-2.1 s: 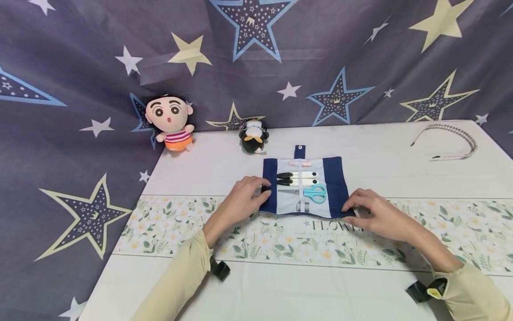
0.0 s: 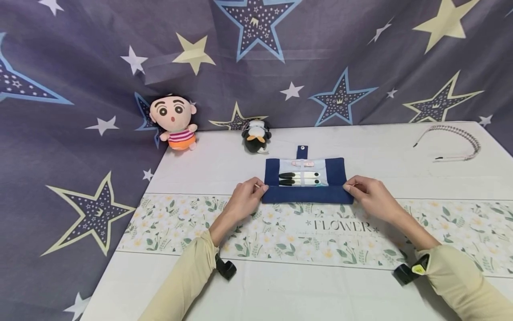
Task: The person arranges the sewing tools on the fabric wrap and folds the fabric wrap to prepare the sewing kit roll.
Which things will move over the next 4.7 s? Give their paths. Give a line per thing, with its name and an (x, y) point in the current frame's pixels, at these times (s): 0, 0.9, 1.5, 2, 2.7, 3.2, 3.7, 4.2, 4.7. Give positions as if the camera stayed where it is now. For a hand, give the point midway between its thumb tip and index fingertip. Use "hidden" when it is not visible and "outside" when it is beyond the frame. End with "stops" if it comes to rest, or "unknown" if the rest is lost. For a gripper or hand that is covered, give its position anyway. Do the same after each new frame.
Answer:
left hand: (262, 187) (264, 189) (267, 198) (265, 196) (262, 185) (262, 176) (264, 173) stops
right hand: (338, 187) (337, 189) (333, 198) (333, 198) (333, 185) (332, 177) stops

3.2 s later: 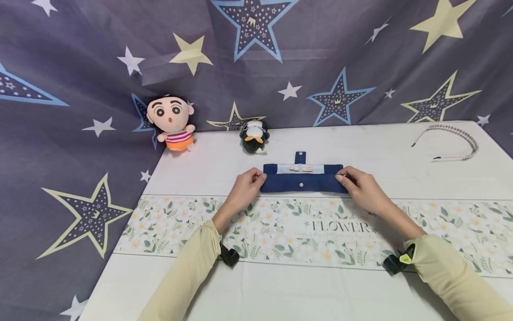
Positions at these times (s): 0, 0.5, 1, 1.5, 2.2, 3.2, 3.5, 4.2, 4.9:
right hand: (331, 178) (330, 175) (330, 175) (329, 174) (321, 165) (299, 151) (299, 151) (296, 156) (296, 169)

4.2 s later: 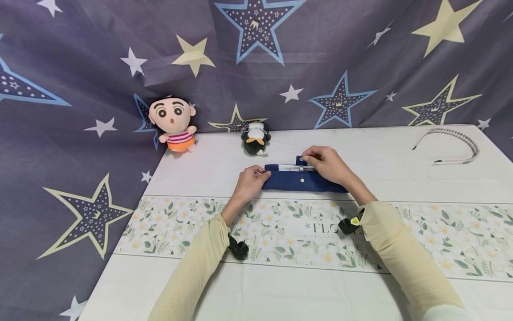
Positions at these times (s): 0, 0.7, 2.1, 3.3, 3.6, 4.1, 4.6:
right hand: (297, 158) (297, 170) (297, 187) (326, 175) (341, 179) stops

